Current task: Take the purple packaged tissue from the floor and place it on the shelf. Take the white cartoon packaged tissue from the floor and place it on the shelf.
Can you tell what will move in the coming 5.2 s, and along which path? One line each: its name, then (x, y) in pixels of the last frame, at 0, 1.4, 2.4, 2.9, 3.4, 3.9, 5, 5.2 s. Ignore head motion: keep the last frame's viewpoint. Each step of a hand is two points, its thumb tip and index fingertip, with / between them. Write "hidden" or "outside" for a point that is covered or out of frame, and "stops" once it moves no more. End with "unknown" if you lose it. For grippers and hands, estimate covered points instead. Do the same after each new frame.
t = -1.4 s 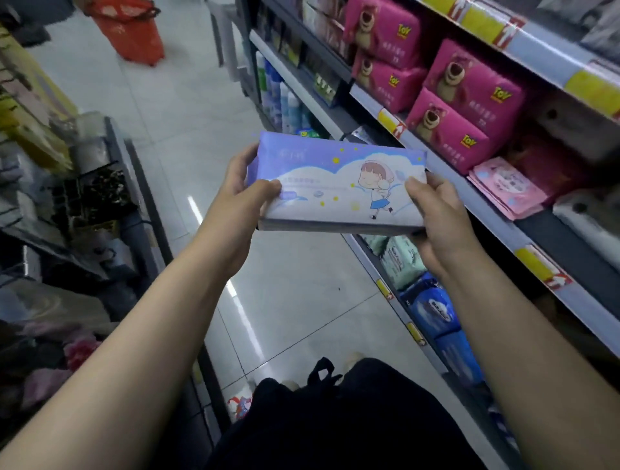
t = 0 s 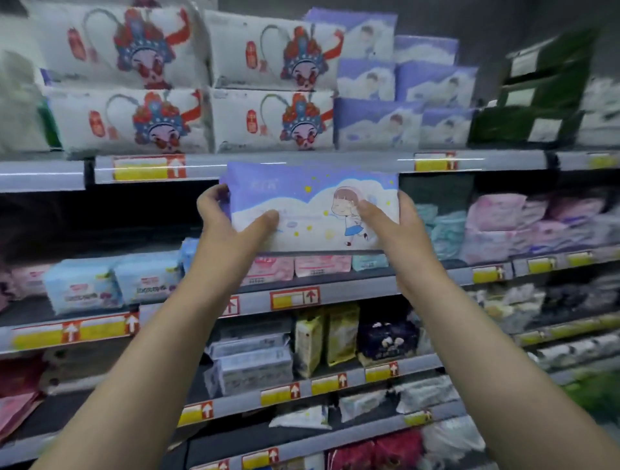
purple cartoon tissue pack: (313, 208) (379, 72) (394, 75) stops
left hand: (274, 209)/(231, 183) (356, 88)/(338, 48) (298, 233)/(262, 195) outside unknown
right hand: (359, 196)/(373, 185) (406, 77)/(429, 62) (296, 232)/(280, 185) outside unknown

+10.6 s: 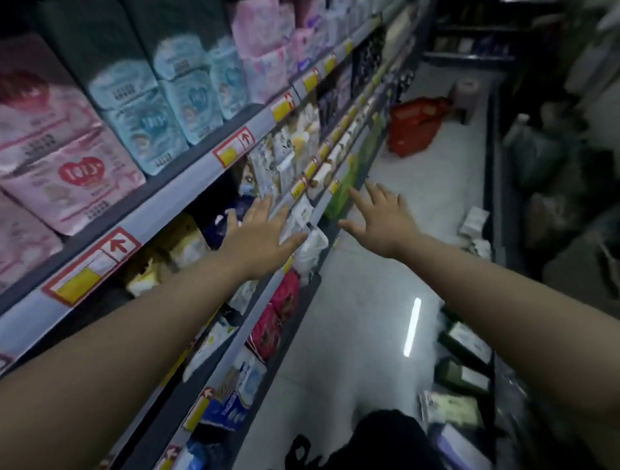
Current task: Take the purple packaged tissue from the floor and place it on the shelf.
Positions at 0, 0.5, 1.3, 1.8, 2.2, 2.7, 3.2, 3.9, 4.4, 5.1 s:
purple cartoon tissue pack: hidden outside outside outside outside outside outside outside (326, 331) (261, 65)
left hand: (305, 232)/(288, 199) (429, 387)/(420, 340) outside outside outside outside (423, 459)/(397, 425) (366, 429)/(356, 388) (268, 291)/(256, 281) (179, 63)/(163, 67)
right hand: (338, 218)/(351, 183) (468, 411)/(499, 382) outside outside outside outside outside outside (401, 326)/(381, 319) (328, 61)/(321, 63)

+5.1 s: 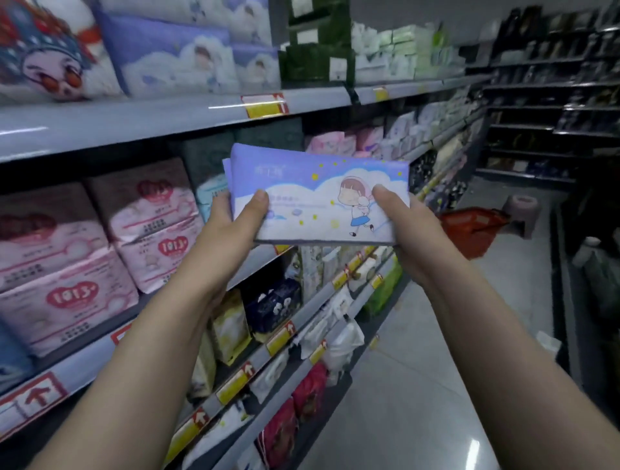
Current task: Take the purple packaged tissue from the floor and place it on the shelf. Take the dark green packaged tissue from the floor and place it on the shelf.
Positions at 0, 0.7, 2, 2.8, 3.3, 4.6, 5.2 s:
purple cartoon tissue pack: (318, 196) (245, 57) outside outside stops
left hand: (262, 185)/(250, 183) (230, 27)/outside outside (267, 81)/(237, 37) (348, 220)/(326, 194) outside outside
right hand: (371, 188)/(366, 186) (309, 33)/(321, 18) outside (296, 87)/(299, 52) (363, 217)/(365, 191) outside outside

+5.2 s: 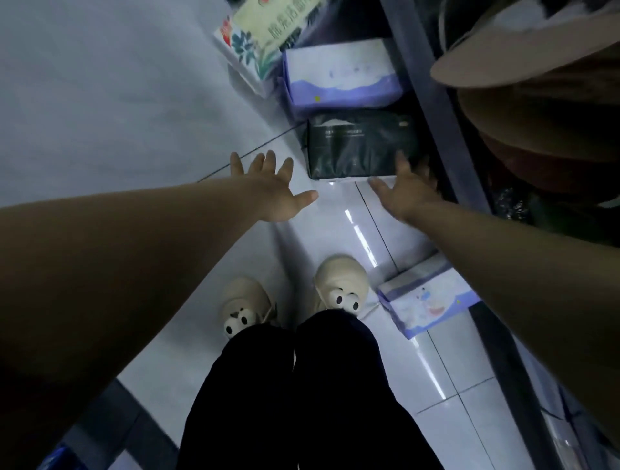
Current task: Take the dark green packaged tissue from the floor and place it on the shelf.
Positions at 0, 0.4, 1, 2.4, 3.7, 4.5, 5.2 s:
dark green tissue pack: (361, 145) (357, 147) (264, 134) hidden hidden hidden hidden
left hand: (313, 189)/(287, 155) (324, 138)/(306, 148) (104, 90)/(147, 132) unknown
right hand: (369, 177)/(402, 148) (381, 150)/(422, 150) (403, 53)/(372, 91) unknown

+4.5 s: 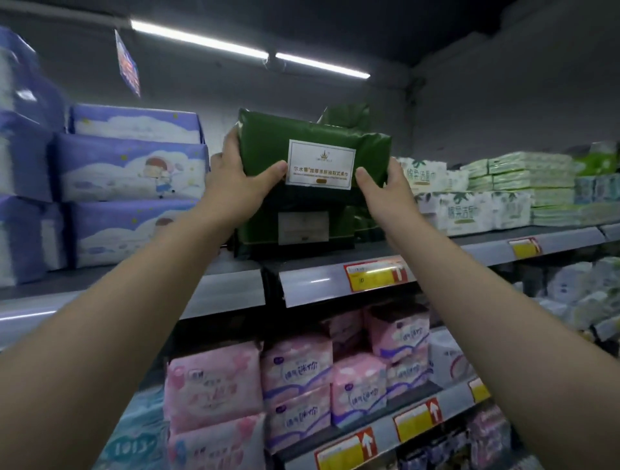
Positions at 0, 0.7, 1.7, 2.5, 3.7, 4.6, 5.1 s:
dark green tissue pack: (314, 160) (302, 161) (257, 180) hidden hidden hidden hidden
left hand: (292, 156)/(246, 122) (273, 175)/(243, 158) (453, 379)/(441, 293) unknown
right hand: (358, 166)/(367, 158) (332, 172)/(345, 165) (494, 388)/(547, 321) unknown

